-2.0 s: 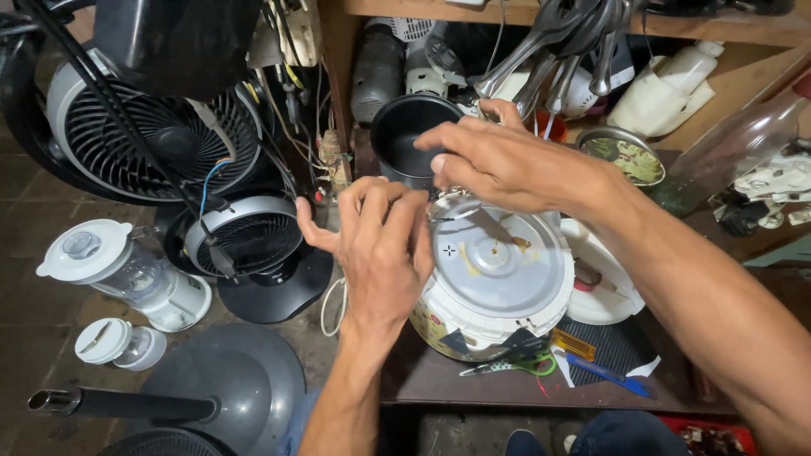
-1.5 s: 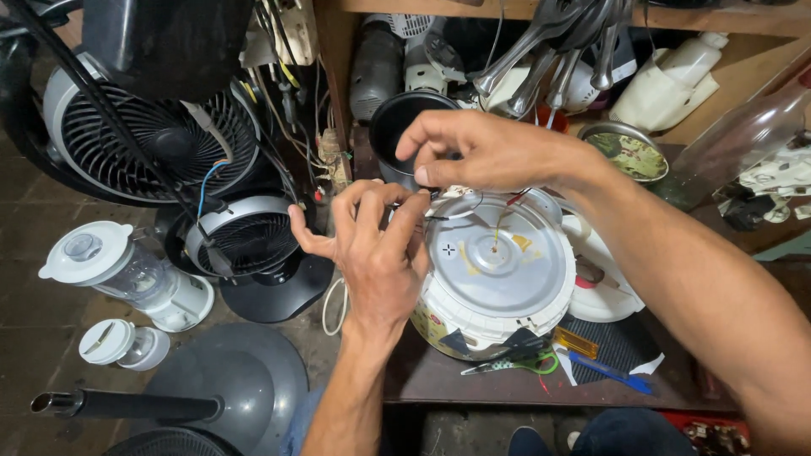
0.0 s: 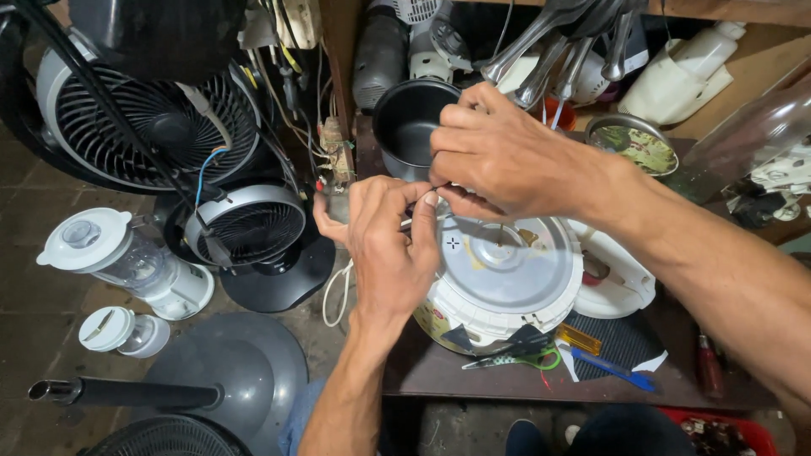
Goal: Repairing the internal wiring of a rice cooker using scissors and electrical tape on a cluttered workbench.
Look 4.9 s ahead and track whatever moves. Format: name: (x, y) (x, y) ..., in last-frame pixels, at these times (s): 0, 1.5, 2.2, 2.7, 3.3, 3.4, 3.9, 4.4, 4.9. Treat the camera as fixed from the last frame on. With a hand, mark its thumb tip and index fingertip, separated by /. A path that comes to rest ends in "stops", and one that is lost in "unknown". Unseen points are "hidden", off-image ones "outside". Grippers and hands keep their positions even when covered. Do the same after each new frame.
left hand: (430, 195)/(432, 204) (418, 215)/(437, 195) (421, 195)/(424, 201) (423, 195)/(426, 201) (423, 193)/(425, 203) (422, 194)/(424, 203) (429, 191)/(429, 195) (418, 189)/(423, 200) (415, 193)/(415, 186)
right hand: (434, 191)/(456, 181) (447, 169)/(431, 161) (443, 177)/(445, 168) (439, 192)/(433, 161) (445, 168)/(450, 186) (441, 182)/(450, 185) (450, 192)/(431, 159) (434, 175)/(428, 169) (552, 181)/(559, 156)

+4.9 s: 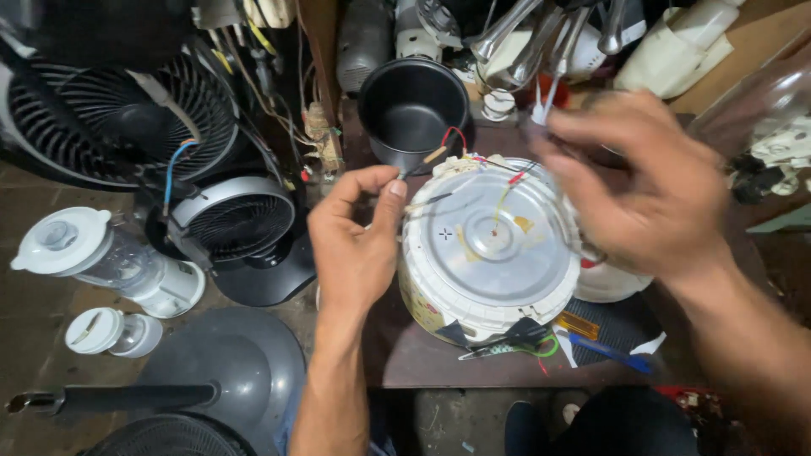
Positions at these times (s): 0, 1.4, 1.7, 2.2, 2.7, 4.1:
orange lighter: (577, 326) (507, 195) (499, 194) (493, 195) (493, 195) (485, 187)
sleeved rice cooker wires: (418, 166) (458, 181) (461, 187) (464, 188) (466, 188) (445, 190)
left hand: (399, 184)/(399, 176) (453, 205)/(449, 188) (463, 214)/(439, 175) (461, 216)/(442, 182) (464, 215)/(443, 183) (439, 212)/(416, 179)
right hand: (544, 166)/(553, 139) (495, 200)/(482, 181) (492, 197)/(489, 182) (489, 200)/(487, 188) (486, 202)/(483, 187) (458, 200)/(436, 177)

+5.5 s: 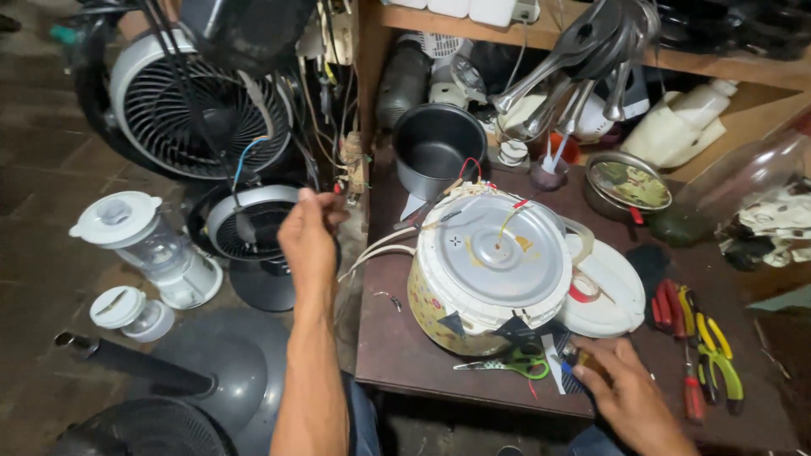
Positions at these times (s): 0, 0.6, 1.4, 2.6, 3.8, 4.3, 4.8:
sleeved rice cooker wires: (438, 199) (421, 214) (512, 245) (524, 240) (499, 258) (502, 257) (489, 251)
left hand: (309, 192)/(339, 202) (402, 231)/(404, 225) (482, 268)/(490, 274) (363, 243)/(397, 223) (494, 279)/(490, 268) (480, 260)/(500, 247) (481, 261)/(498, 251)
right hand: (580, 369)/(574, 340) (572, 365)/(571, 351) (569, 368)/(570, 349) (585, 361)/(586, 351) (584, 357)/(581, 352) (565, 360)/(579, 354) (528, 349)/(548, 333)

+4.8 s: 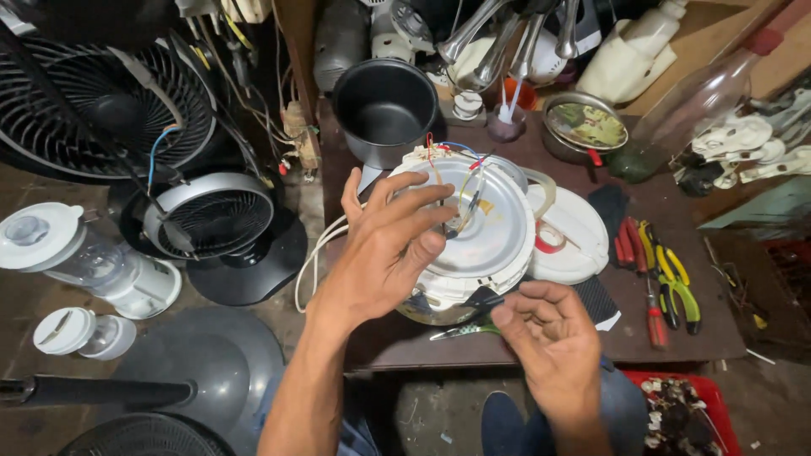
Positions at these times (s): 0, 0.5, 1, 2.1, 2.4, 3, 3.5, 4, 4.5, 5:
piece of black tape: (485, 299) (522, 253) (460, 190) (477, 225) (497, 212) (456, 246) (474, 229) (467, 253) (463, 250) (484, 225)
sleeved rice cooker wires: (449, 225) (440, 233) (441, 226) (446, 228) (450, 226) (434, 203) (446, 222) (445, 219) (450, 223) (452, 227)
left hand: (439, 239)/(460, 221) (428, 235)/(444, 227) (437, 247)/(431, 187) (443, 243)/(439, 203) (457, 240)/(440, 191) (430, 210)/(426, 179) (433, 215)/(426, 181) (449, 229)/(432, 192) (440, 235)/(435, 198) (434, 222)/(436, 199)
right hand: (502, 314)/(521, 295) (543, 263)/(556, 249) (476, 191)/(482, 176) (498, 218)/(492, 216) (520, 207)/(510, 202) (468, 232)/(457, 225) (483, 219)/(473, 210) (472, 239)/(483, 226) (483, 246)/(478, 234) (500, 221)/(497, 201)

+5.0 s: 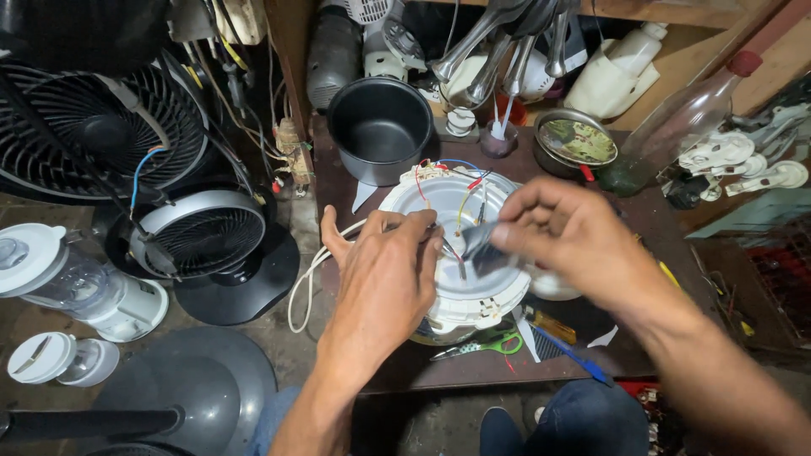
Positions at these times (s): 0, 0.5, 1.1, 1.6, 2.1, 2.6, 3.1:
left hand: (434, 245)/(434, 222) (436, 243)/(434, 219) (452, 264)/(446, 231) (486, 297)/(452, 244) (515, 315)/(428, 226) (515, 312)/(438, 228) (518, 316)/(441, 229)
right hand: (499, 244)/(496, 223) (482, 238)/(480, 228) (482, 244)/(473, 230) (487, 250)/(474, 233) stops

